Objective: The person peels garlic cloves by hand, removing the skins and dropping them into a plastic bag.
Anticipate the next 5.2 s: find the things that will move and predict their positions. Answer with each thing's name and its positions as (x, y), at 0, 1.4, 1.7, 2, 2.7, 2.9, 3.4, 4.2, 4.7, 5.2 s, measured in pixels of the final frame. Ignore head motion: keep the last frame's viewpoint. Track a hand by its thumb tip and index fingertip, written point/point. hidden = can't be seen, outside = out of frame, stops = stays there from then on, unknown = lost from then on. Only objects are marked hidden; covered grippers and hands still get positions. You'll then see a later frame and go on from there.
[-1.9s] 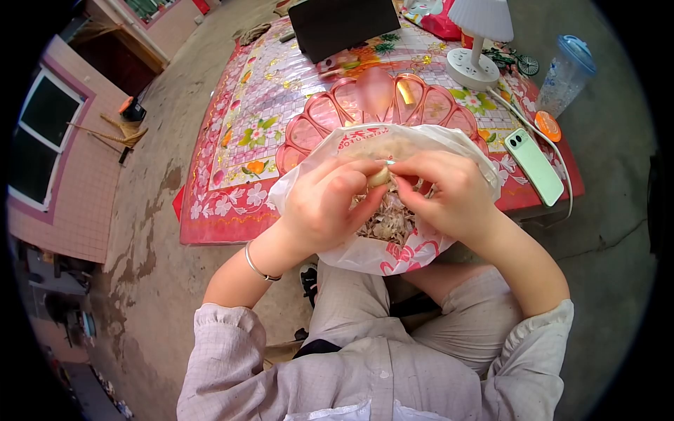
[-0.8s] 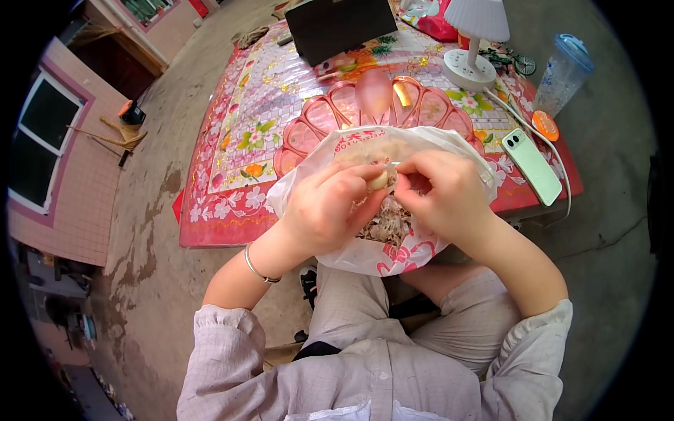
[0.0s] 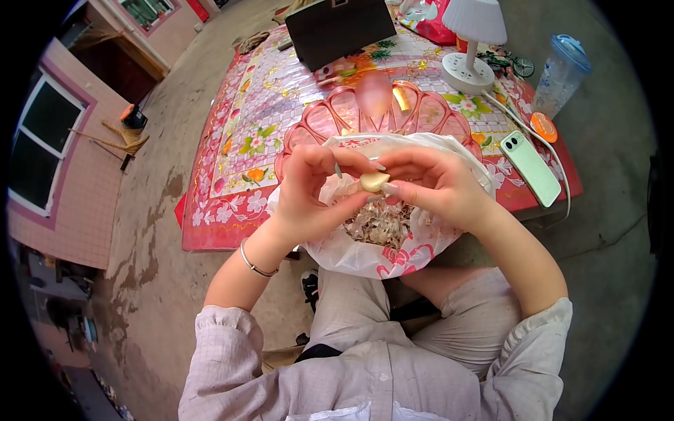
pale garlic clove: (373, 182) (377, 183) (378, 184) (378, 185) (376, 184) (370, 178) (371, 176) (382, 191) (395, 181) (392, 185)
left hand: (365, 193)/(332, 168) (369, 193)/(370, 165) (369, 194)/(371, 166) unknown
right hand: (393, 186)/(377, 161) (399, 179)/(418, 140) (399, 186)/(419, 143) (401, 185)/(416, 137) (398, 186)/(411, 132) (403, 178)/(396, 155) (395, 180)/(390, 167) (387, 199)/(391, 184) (411, 177)/(388, 157) (413, 185)/(379, 170)

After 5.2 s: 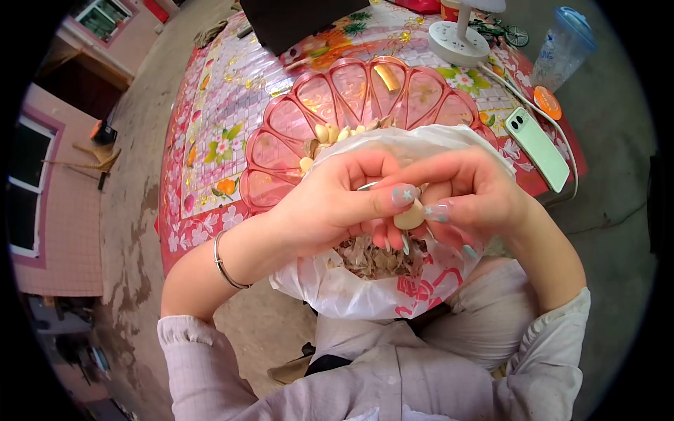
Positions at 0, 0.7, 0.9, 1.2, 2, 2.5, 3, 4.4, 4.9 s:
pale garlic clove: (410, 216) (403, 207) (401, 205) (400, 203) (378, 188) (253, 109) hidden hidden hidden
white plastic bag with red print: (381, 254) (381, 254) (381, 254) (381, 254) (381, 254) (368, 240) (361, 247) (382, 251) (424, 265)
left hand: (404, 188)/(402, 193) (397, 184)/(384, 186) (393, 180)/(382, 187) (391, 179)/(381, 186) (360, 156)/(366, 164) (238, 110)/(246, 86) (301, 138)/(329, 106) (323, 142)/(331, 116) (387, 274)/(403, 251)
right hand: (438, 213)/(388, 194) (422, 199)/(375, 178) (428, 199)/(376, 178) (436, 195)/(380, 176) (444, 176)/(415, 115) (393, 216)/(408, 206) (399, 238)/(423, 242) (414, 198)/(401, 185) (432, 218)/(423, 226)

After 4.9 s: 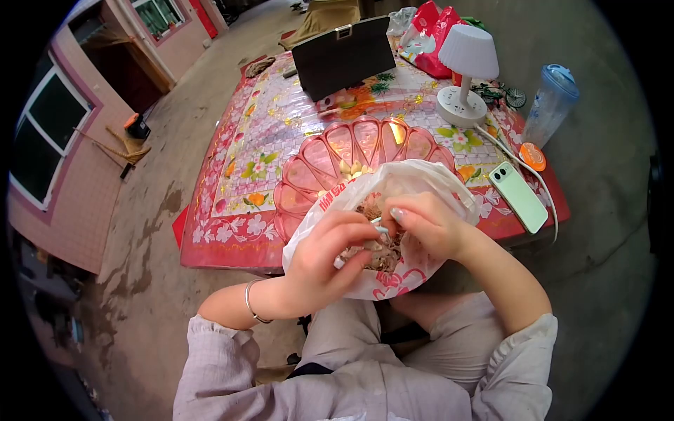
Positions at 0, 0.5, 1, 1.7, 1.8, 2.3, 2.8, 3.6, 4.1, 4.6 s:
brown-skinned garlic clove: hidden (305, 199) (371, 219) (373, 222) (373, 222) (376, 202) (370, 215) stops
white plastic bag with red print: (383, 238) (371, 234) (370, 241) stops
left hand: (364, 252)/(373, 232) (308, 209)/(311, 188) (361, 228)/(366, 207) (360, 225)/(366, 213) (360, 227)/(366, 212) (367, 203)/(378, 187) (358, 207)/(358, 203) (365, 217)/(363, 211) (363, 229)/(367, 199) (364, 221)/(375, 209)
right hand: (396, 218)/(393, 228) (389, 211)/(379, 212) (390, 227)/(396, 234) (382, 234)/(392, 231) (382, 233)/(392, 231) (388, 214)/(387, 218) (389, 224)/(392, 225) (372, 215)/(384, 224) (370, 219)/(380, 227) (377, 217)/(376, 224)

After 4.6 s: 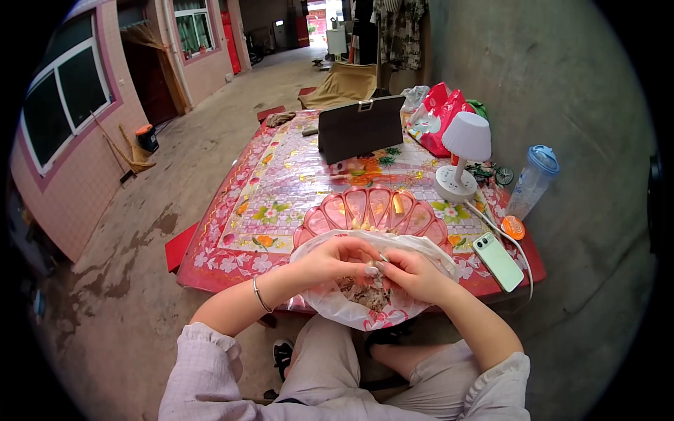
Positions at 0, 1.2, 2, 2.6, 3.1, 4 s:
left hand: (371, 267)/(379, 259) (364, 256)/(373, 246) (367, 266)/(378, 256) (369, 265)/(378, 249) (366, 266)/(378, 250) (370, 260)/(374, 247)

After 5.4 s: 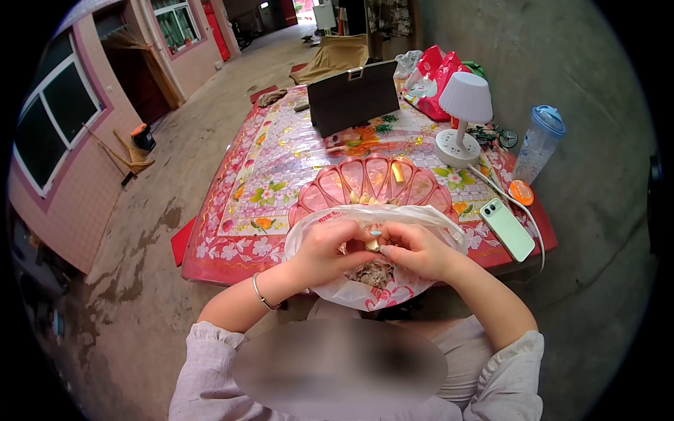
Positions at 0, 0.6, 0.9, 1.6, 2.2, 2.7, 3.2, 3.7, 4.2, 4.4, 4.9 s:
left hand: (372, 255)/(367, 239) (367, 244)/(370, 225) (365, 243)/(365, 219) (367, 244)/(363, 225) (366, 245)/(364, 227) (368, 248)/(365, 226) (365, 248)/(365, 226) (367, 247)/(366, 226) stops
right hand: (385, 251)/(381, 248) (385, 235)/(380, 242) (386, 237)/(380, 225) (386, 245)/(378, 236) (377, 239)/(375, 238) (382, 238)/(377, 241) (383, 245)/(374, 239) (383, 242)/(377, 240) stops

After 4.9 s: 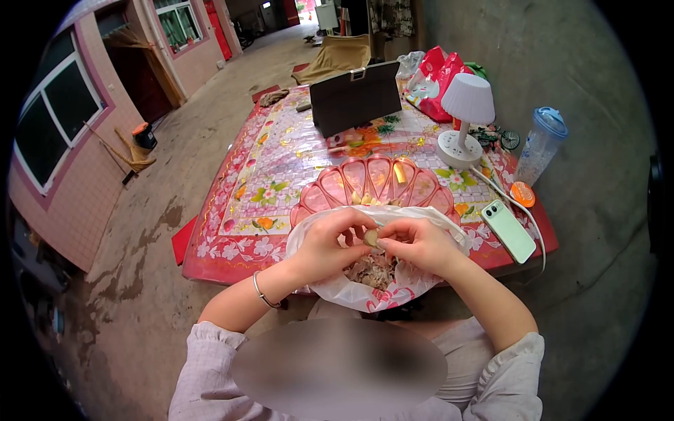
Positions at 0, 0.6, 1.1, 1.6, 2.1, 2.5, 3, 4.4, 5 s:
brown-skinned garlic clove: (371, 238) (369, 237) (369, 235) (372, 240) (371, 240) (370, 235) (373, 235) (377, 243) (376, 254)
left hand: (368, 246)/(372, 226) (366, 246)/(366, 226) (366, 246)/(367, 225) (368, 247)/(369, 229) (368, 249)/(369, 229) (366, 247)/(369, 221) (367, 246)/(376, 223) (373, 253)/(380, 229) (375, 264)/(374, 246)
right hand: (382, 240)/(376, 240) (383, 241)/(375, 238) (384, 239)/(376, 236) (384, 242)/(381, 240) (385, 244)/(380, 241) (380, 240)/(378, 244) (385, 235)/(382, 242) (381, 246)/(384, 257) (385, 263)/(383, 265)

